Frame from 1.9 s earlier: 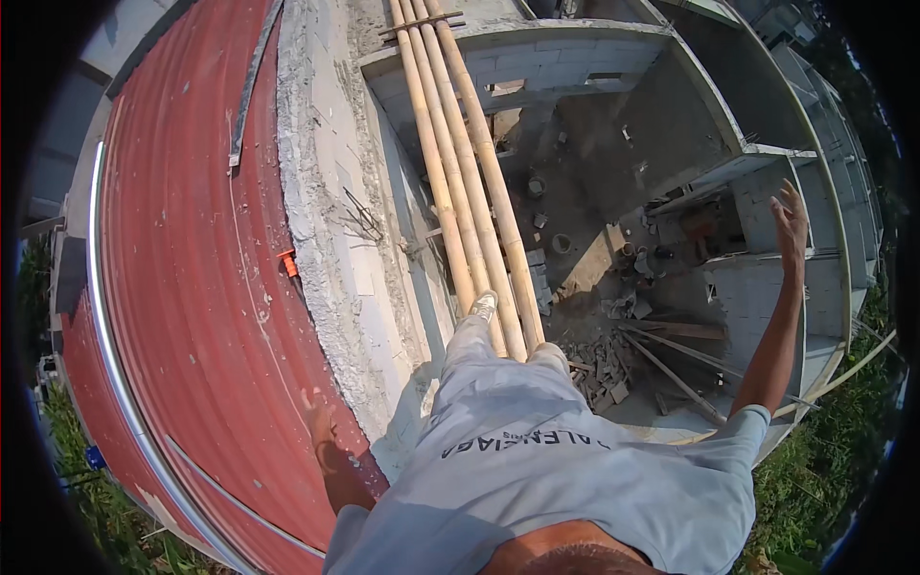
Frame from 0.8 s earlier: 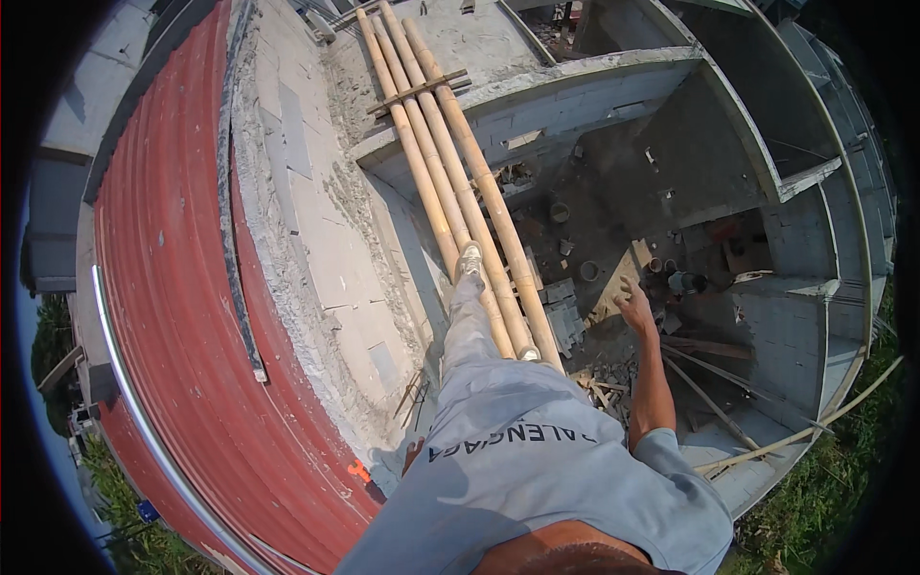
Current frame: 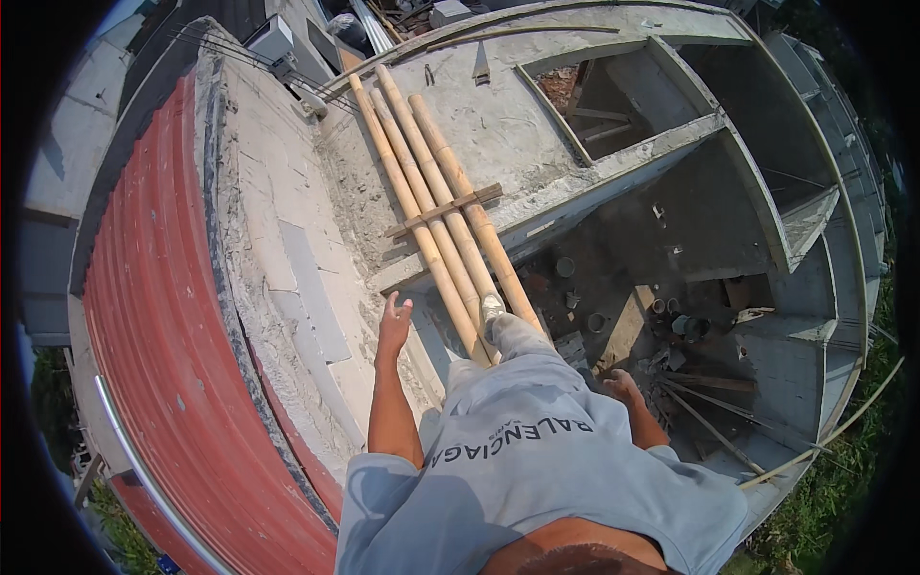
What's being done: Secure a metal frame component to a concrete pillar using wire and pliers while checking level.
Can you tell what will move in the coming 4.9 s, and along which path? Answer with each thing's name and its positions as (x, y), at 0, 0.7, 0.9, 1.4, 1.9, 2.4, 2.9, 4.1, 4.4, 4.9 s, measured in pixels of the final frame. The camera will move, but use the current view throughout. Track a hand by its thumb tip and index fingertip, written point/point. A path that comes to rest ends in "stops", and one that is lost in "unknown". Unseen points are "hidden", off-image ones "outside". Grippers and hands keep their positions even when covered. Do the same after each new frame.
black-handled pincer pliers: (428, 73) (428, 73) (428, 73) (428, 73) (428, 73) (428, 73) (426, 80) outside (499, 1) outside
bunch of thin tie wire: hidden (437, 65) (437, 65) (437, 65) (437, 65) (437, 65) (437, 65) outside outside outside
left hand: (410, 302)/(396, 295) (378, 222)/(386, 236) (353, 157)/(348, 172) (393, 114)/(387, 126) (401, 64)/(392, 72) (399, 64)/(395, 70) (436, 90)/(428, 88) outside outside outside
right hand: (605, 384)/(609, 371) (465, 159)/(482, 145) (507, 156)/(530, 165) (536, 117)/(547, 121) (487, 49)/(504, 54) (464, 73)/(475, 68) (469, 49)/(487, 48) outside (492, 1)/(504, 6) outside

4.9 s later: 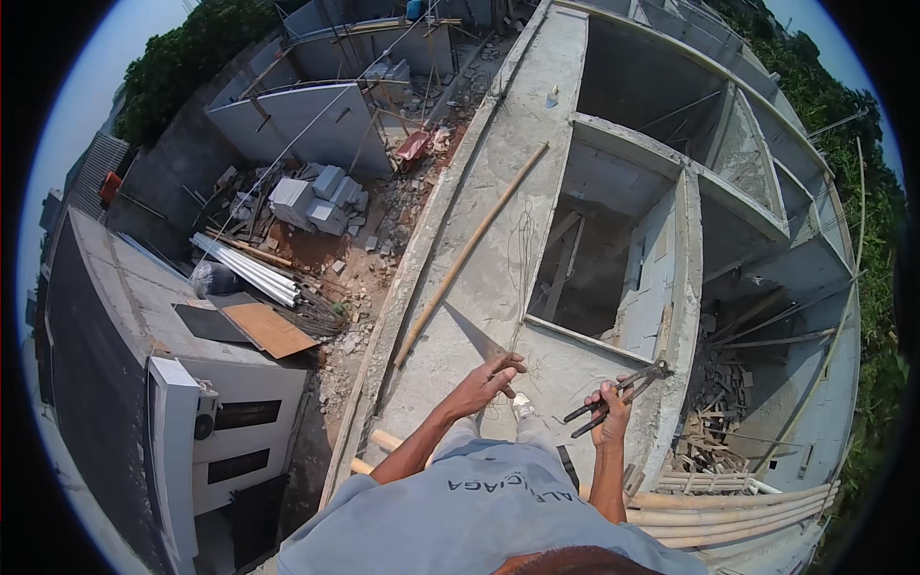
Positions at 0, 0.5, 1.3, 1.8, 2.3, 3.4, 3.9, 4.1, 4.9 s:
black-handled pincer pliers: (621, 394) (614, 433) (708, 466) (650, 527) (654, 519) (667, 515) (703, 484) (721, 530) (703, 540)
bunch of thin tie wire: (516, 323) (574, 421) (656, 355) (660, 450) (659, 436) (663, 397) (680, 441) (682, 429) (684, 406)
left hand: (513, 369)/(519, 356) (554, 435)/(566, 435) (629, 348)/(642, 358) (634, 427)/(637, 433) (607, 434)/(602, 440) (659, 386)/(662, 385) (629, 398)/(629, 402) (611, 345)/(609, 349) (629, 357)/(622, 364)
right hand: (607, 386)/(618, 377) (595, 420)/(616, 417) (691, 468)/(692, 465) (634, 510)/(658, 511) (666, 506)/(665, 503) (666, 493)/(671, 495) (710, 468)/(709, 464) (737, 518)/(738, 516) (717, 520)/(711, 525)

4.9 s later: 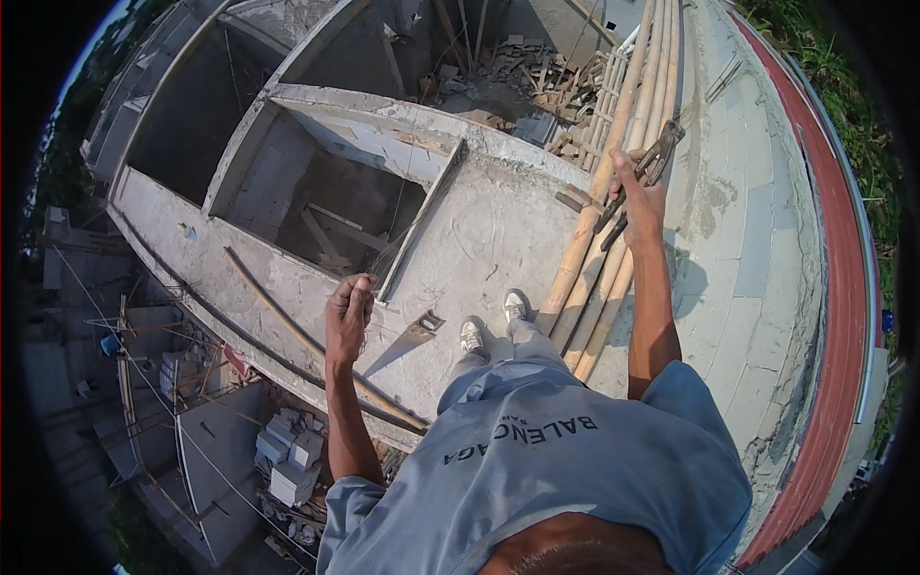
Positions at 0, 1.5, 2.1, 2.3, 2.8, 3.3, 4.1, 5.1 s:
black-handled pincer pliers: (641, 178) (619, 161) (682, 211) (747, 245) (574, 257) (565, 250) (598, 246) (770, 283)
bunch of thin tie wire: (395, 252) (475, 285) (269, 335) (217, 352) (320, 252) (371, 267) (397, 270) (250, 354)
left hand: (362, 280)/(375, 282) (418, 309)/(440, 303) (249, 339)/(258, 339) (234, 345)/(244, 345) (303, 266)/(313, 265) (317, 282)/(326, 281) (311, 284)/(312, 286) (257, 355)/(265, 349)
right hand: (617, 155)/(624, 158) (609, 132)/(612, 122) (685, 177)/(689, 183) (743, 219)/(746, 210) (562, 233)/(563, 220) (555, 224)/(555, 217) (575, 230)/(576, 217) (780, 261)/(784, 258)

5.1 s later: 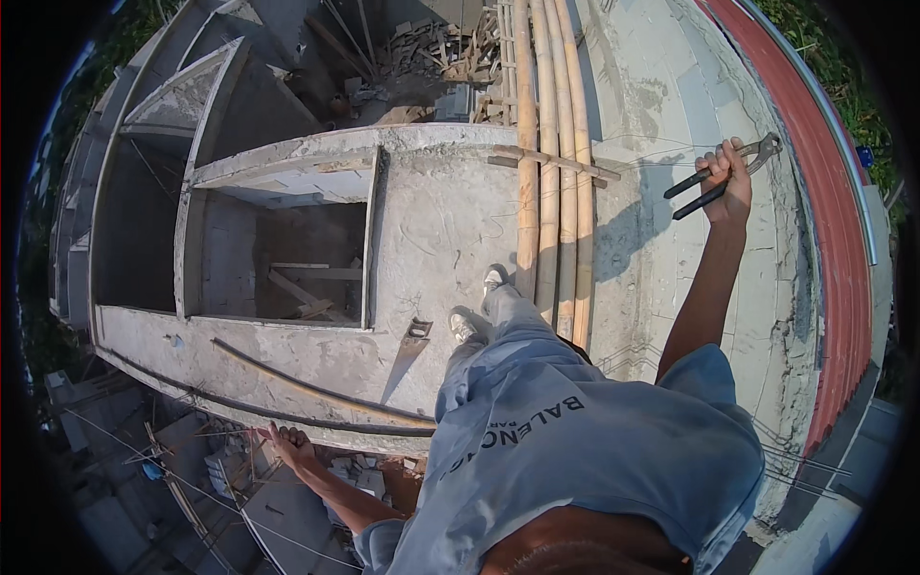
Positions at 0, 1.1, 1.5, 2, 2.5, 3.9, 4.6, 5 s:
black-handled pincer pliers: (726, 172) (643, 52) (636, 61) (625, 5) outside outside outside outside
bunch of thin tie wire: (262, 431) (518, 29) outside outside outside outside outside outside
left hand: (267, 430)/(272, 421) (506, 44)/(501, 67) outside outside outside outside outside outside
right hand: (727, 145)/(731, 140) (640, 37)/(633, 43) (628, 48)/(628, 57) outside/(616, 2) outside outside outside outside

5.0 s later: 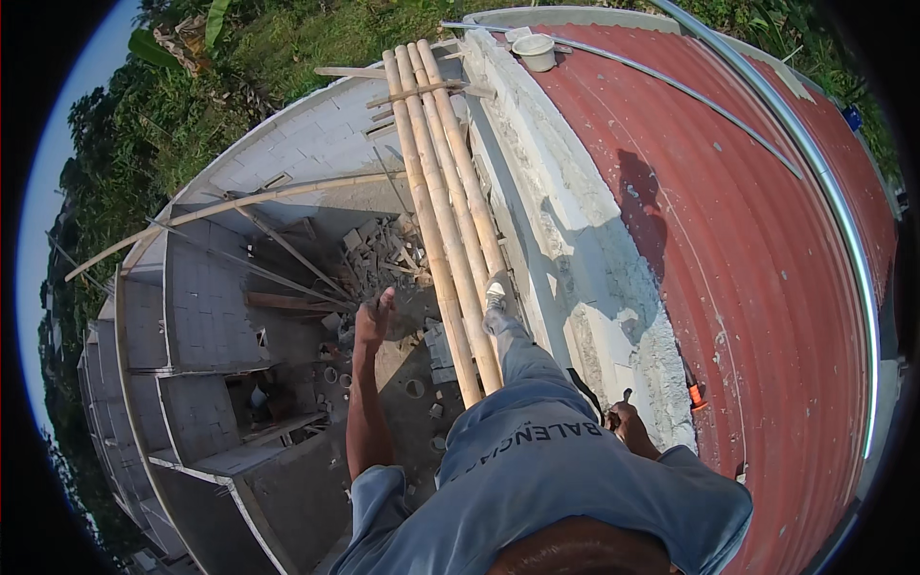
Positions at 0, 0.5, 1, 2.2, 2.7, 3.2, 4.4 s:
black-handled pincer pliers: (618, 411) (570, 242) (517, 159) (486, 56) (461, 66) (461, 61) (539, 86)
bunch of thin tie wire: (377, 302) (356, 311) (336, 204) hidden hidden hidden (410, 21)
left hand: (389, 292)/(390, 314) (361, 301)/(366, 321) (337, 197)/(342, 213) (334, 81)/(331, 84) outside outside/(346, 4) (396, 4)/(387, 7)
right hand: (611, 406)/(612, 408) (560, 236)/(567, 228) (502, 140)/(507, 140) (468, 33)/(479, 38) (448, 42)/(459, 49) (446, 42)/(459, 48) (523, 65)/(526, 68)

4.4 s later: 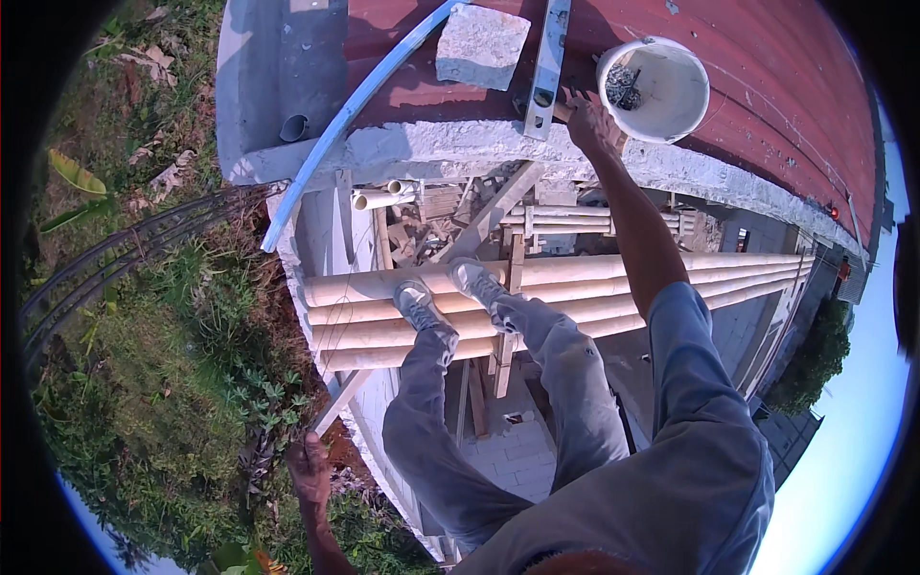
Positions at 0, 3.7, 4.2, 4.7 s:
black-handled pincer pliers: (572, 101) (516, 61) hidden hidden
right hand: (549, 113)/(544, 105) (487, 284)/(500, 255) (486, 280)/(500, 251) (487, 274)/(501, 247)

